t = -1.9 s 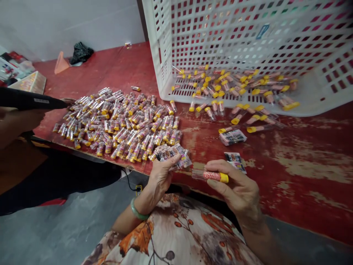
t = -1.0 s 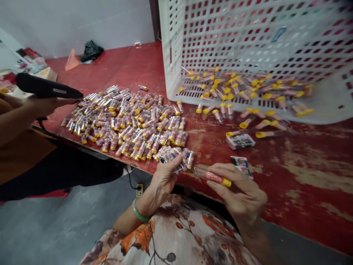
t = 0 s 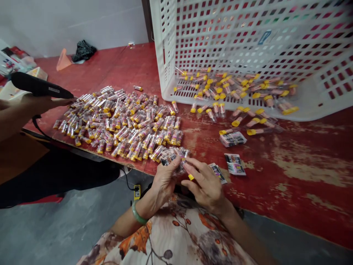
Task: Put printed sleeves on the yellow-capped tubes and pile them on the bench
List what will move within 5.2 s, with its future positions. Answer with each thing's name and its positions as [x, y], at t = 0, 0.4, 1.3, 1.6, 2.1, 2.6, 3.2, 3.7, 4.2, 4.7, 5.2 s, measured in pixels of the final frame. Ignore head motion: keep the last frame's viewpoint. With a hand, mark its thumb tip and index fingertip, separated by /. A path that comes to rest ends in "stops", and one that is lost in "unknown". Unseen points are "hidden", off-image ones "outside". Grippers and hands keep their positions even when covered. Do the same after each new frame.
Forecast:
stack of printed sleeves: [170, 157] [174, 160] [161, 136] [163, 127] [179, 145] [179, 147] [160, 125] [136, 124] [172, 156] [172, 158] [167, 154]
yellow-capped tube: [187, 169] [188, 163] [171, 135] [173, 127] [193, 152] [193, 154] hidden hidden hidden hidden hidden
yellow-capped tube: [258, 131] [258, 131] [258, 131] [258, 131] [258, 131] [258, 131] [258, 131] [271, 128] [201, 181] [192, 181] [208, 173]
left hand: [182, 157]/[181, 158] [188, 164]/[185, 160] [176, 138]/[172, 136] [177, 131]/[174, 128] [193, 152]/[192, 146] [193, 155]/[194, 150] [173, 130]/[168, 129] [148, 119]/[149, 123] [186, 161]/[181, 154] [185, 164]/[181, 157] [183, 159]/[176, 152]
right hand: [188, 179]/[186, 167] [198, 173]/[193, 171] [207, 168]/[206, 163] [225, 160]/[225, 157] [192, 165]/[203, 139] [198, 165]/[200, 145] [231, 145]/[230, 134] [259, 133]/[258, 123] [201, 167]/[199, 165] [187, 168]/[189, 172] [211, 171]/[207, 167]

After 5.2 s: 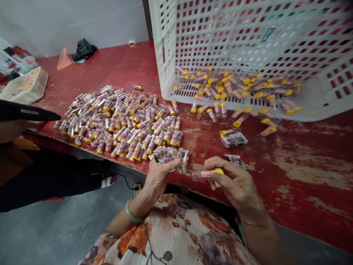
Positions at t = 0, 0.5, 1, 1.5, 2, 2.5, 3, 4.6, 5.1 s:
stack of printed sleeves: [165, 155] [169, 159] [176, 159] [194, 159] [195, 160] [189, 161] [176, 167] hidden hidden
yellow-capped tube: [207, 174] [205, 178] [210, 178] [220, 179] [213, 171] [205, 168] [186, 172] hidden hidden
yellow-capped tube: [269, 131] [269, 131] [269, 131] [269, 131] [310, 156] hidden hidden hidden hidden
left hand: [181, 160]/[175, 153] [183, 158]/[180, 158] [192, 160]/[185, 156] [210, 166]/[201, 162] [208, 163]/[198, 156] [206, 163]/[200, 160] [186, 171]/[184, 166] unknown
right hand: [209, 173]/[205, 169] [206, 183]/[207, 175] [210, 185]/[215, 179] [210, 183]/[215, 178] [300, 153]/[297, 152] [219, 183]/[217, 180] [193, 177]/[189, 173] unknown

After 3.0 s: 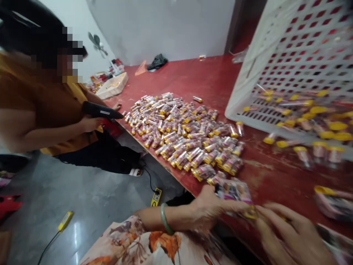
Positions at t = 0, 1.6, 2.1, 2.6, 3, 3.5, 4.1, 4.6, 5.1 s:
stack of printed sleeves: [232, 191] hidden hidden [195, 174] [203, 175] [192, 166] [181, 163] [182, 167] [186, 172]
yellow-capped tube: [247, 204] hidden hidden [209, 178] [218, 181] [242, 163] [245, 170] stops
yellow-capped tube: hidden hidden hidden [219, 183] [236, 188] [224, 201] [208, 218] [210, 185] [213, 187]

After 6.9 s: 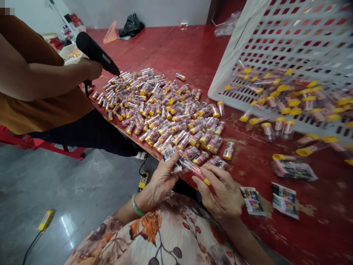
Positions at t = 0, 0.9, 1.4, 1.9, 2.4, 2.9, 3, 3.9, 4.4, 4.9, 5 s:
stack of printed sleeves: [170, 156] [179, 162] [186, 162] [187, 160] [188, 161] [193, 164] [196, 166] [200, 169] [195, 166] [202, 164] [204, 165]
yellow-capped tube: [196, 171] [194, 168] [199, 170] [200, 162] [202, 163] [208, 169] [211, 172] [214, 178] [232, 146] [237, 151] [237, 151]
left hand: [181, 151]/[178, 147] [198, 173]/[196, 156] [204, 172]/[200, 161] [205, 171]/[199, 164] [205, 170]/[198, 160] [209, 176]/[205, 167] [213, 179]/[210, 170] [216, 182]/[212, 175] [205, 167]/[208, 169] [214, 168]/[210, 169] [215, 166]/[212, 168]

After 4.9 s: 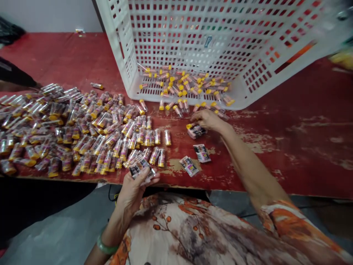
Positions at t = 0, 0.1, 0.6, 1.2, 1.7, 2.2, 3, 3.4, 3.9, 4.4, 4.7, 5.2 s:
stack of printed sleeves: [142, 169] [144, 170] [140, 167] [140, 169] [138, 171] [132, 167] [131, 168] [129, 169] [133, 177] [133, 179] [131, 175] [128, 174]
yellow-capped tube: [191, 125] [191, 125] [191, 125] [160, 186] [161, 180] [166, 175] [161, 179] [146, 178] [146, 176] [146, 176] [143, 175] [140, 175]
left hand: [151, 168]/[150, 169] [150, 165]/[152, 167] [150, 168]/[144, 160] [154, 169]/[148, 160] [145, 168]/[144, 163] [144, 165]/[134, 155] [142, 167]/[140, 162] [137, 169]/[134, 159] [149, 178]/[145, 172] [150, 180]/[147, 176] [143, 177]/[143, 172] [138, 177]/[143, 170]
right hand: [198, 120]/[196, 119] [193, 122]/[192, 121] [195, 124]/[188, 124] [158, 175]/[157, 171] [157, 170]/[157, 172] [171, 173]/[168, 171] [162, 184]/[161, 179] [154, 186]/[146, 178] [158, 179]/[153, 181] [156, 180]/[153, 186] [153, 184]/[149, 185] [149, 180]/[143, 162]

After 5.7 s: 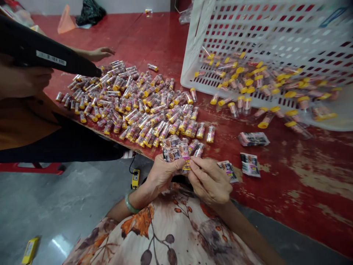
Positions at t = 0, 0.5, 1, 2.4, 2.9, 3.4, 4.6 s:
stack of printed sleeves: [172, 153] [172, 153] [175, 155] [164, 155] [156, 149] [163, 149] [163, 149]
yellow-capped tube: [185, 157] [184, 156] [186, 161] [197, 131] stops
yellow-capped tube: [266, 120] [266, 120] [266, 120] hidden hidden [198, 154] [191, 167]
left hand: [187, 160]/[184, 155] [186, 160]/[182, 155] [189, 163]/[188, 159] [168, 150]/[166, 146] [166, 148]/[164, 138] [173, 152]/[169, 138] [176, 151]/[168, 138]
right hand: [191, 168]/[187, 163] [189, 168]/[186, 162] [191, 152]/[188, 143] unknown

